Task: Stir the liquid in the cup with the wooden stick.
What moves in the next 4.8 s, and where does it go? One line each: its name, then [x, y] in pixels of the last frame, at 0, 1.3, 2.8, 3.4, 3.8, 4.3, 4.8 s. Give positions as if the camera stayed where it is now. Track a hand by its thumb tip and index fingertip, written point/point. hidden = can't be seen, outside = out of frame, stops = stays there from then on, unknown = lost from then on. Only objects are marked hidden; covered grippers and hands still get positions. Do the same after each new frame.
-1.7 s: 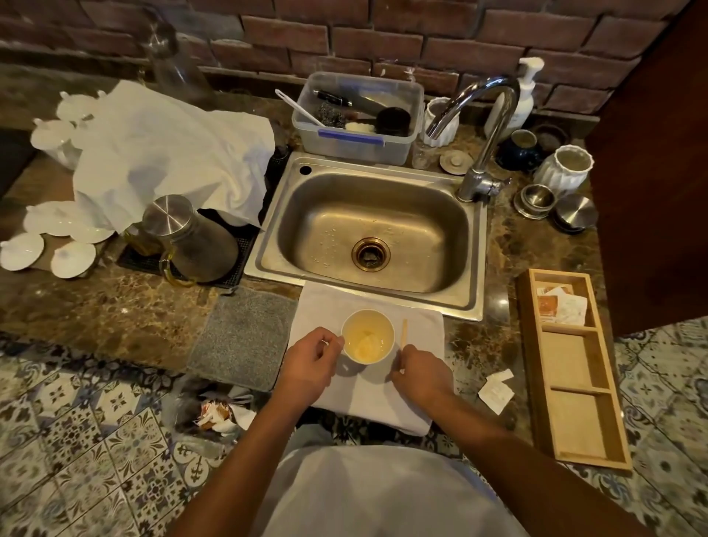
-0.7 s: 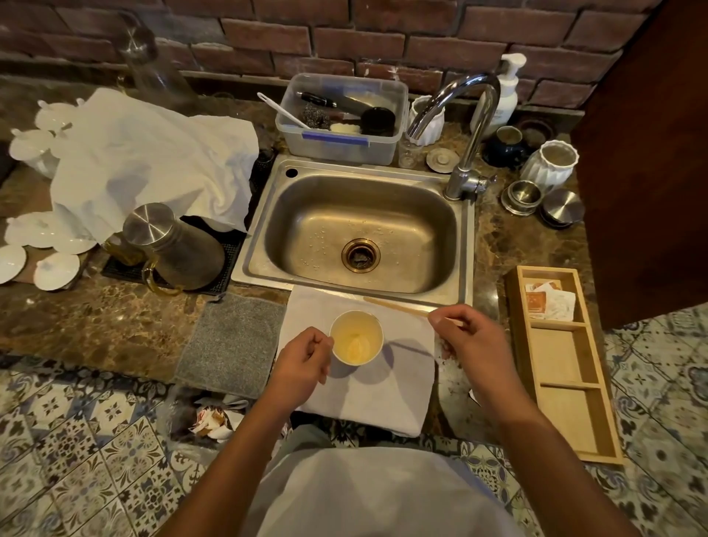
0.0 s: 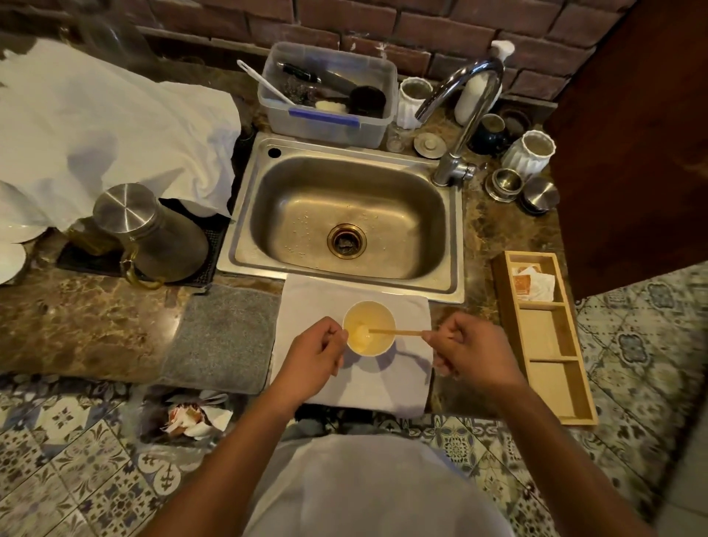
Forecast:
wooden stir stick: [400, 332] [363, 319] [367, 342] [373, 326] [356, 332] [354, 343] [364, 344]
right hand: [430, 332]/[435, 339] [365, 310]/[370, 310] [374, 331]/[384, 342] [374, 318]/[383, 325] [360, 321]/[366, 328] [358, 331]/[366, 342] [369, 329]/[377, 336]

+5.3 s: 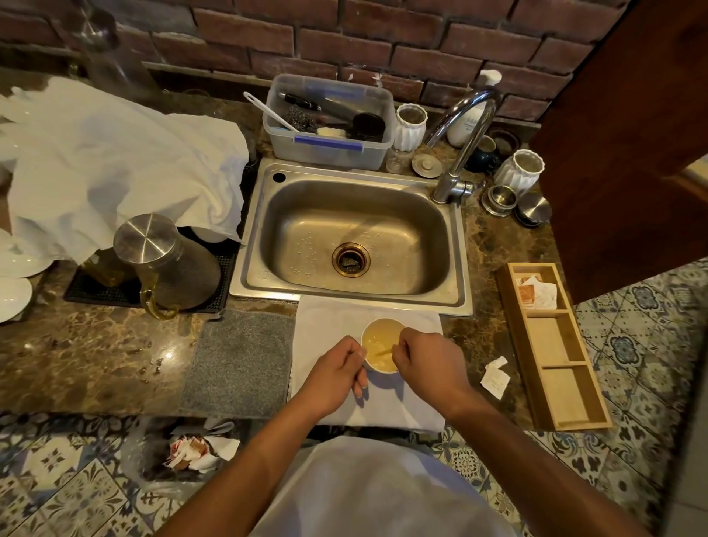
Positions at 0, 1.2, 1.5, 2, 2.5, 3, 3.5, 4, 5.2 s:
wooden stir stick: [389, 351] [378, 344] [388, 363] [374, 355] [379, 341] [393, 341] [388, 350] [383, 357] [475, 344]
right hand: [397, 339]/[402, 346] [379, 334]/[383, 331] [394, 348]/[400, 350] [376, 346]/[378, 344] [382, 334]/[383, 327] [397, 332]/[398, 333] [391, 346]/[398, 347] [389, 348]/[396, 353] [504, 367]/[495, 382]

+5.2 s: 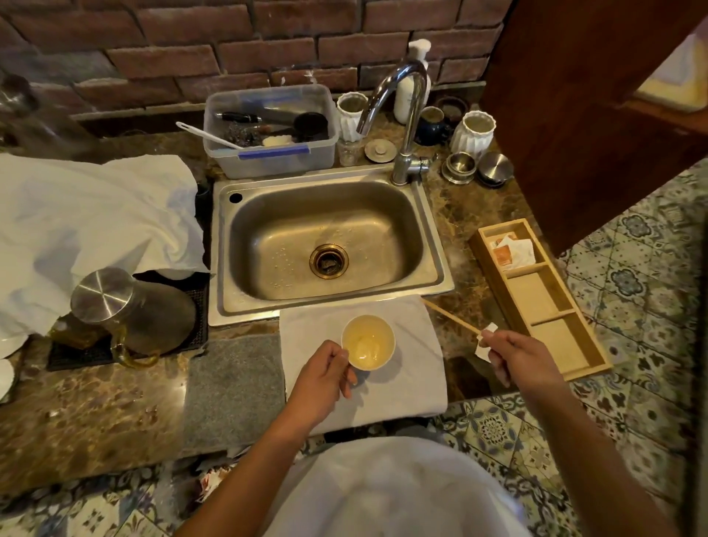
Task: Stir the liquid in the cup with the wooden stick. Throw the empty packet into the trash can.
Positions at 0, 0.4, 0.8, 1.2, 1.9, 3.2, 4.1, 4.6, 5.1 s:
wooden stir stick: [455, 319] [424, 332] [421, 337] [419, 338] [421, 338] [416, 330] stops
left hand: [343, 351]/[346, 367] [343, 350]/[345, 367] [343, 350]/[345, 367] [344, 351]/[345, 367] [343, 351]/[346, 366] [346, 329]/[338, 308] [497, 327]/[498, 304] [490, 333]/[495, 317] [489, 332]/[483, 335]
right hand: [486, 335]/[481, 352] [438, 360]/[433, 367] [436, 365]/[430, 378] [429, 366]/[426, 381] [434, 351]/[431, 376] [407, 328]/[408, 304] [500, 356]/[509, 335] [502, 363]/[506, 338] [505, 361]/[503, 343]

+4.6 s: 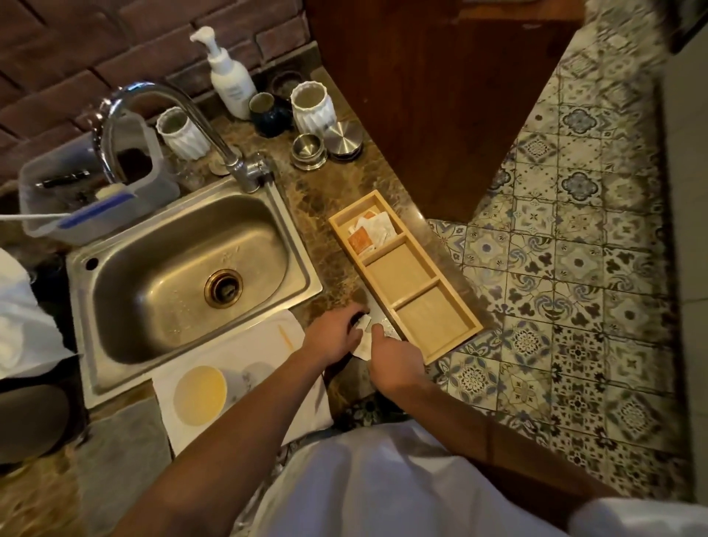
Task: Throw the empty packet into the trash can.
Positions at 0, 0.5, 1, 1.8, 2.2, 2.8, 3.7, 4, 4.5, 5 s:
empty white and orange packet: [366, 345] [365, 343] [358, 350] [340, 334] [270, 371] outside outside outside outside [194, 522]
torn white packet strip: [363, 322] [355, 329] [347, 336] [319, 330] [242, 379] outside outside outside outside outside
left hand: [360, 328]/[366, 308] [360, 326]/[356, 330] [350, 336]/[349, 342] [306, 333]/[316, 335] [225, 398]/[234, 394] outside outside outside outside outside
right hand: [374, 358]/[378, 327] [377, 354]/[376, 333] [370, 350]/[370, 344] [343, 342]/[350, 351] [281, 375]/[290, 393] outside outside outside outside [203, 517]/[202, 520]

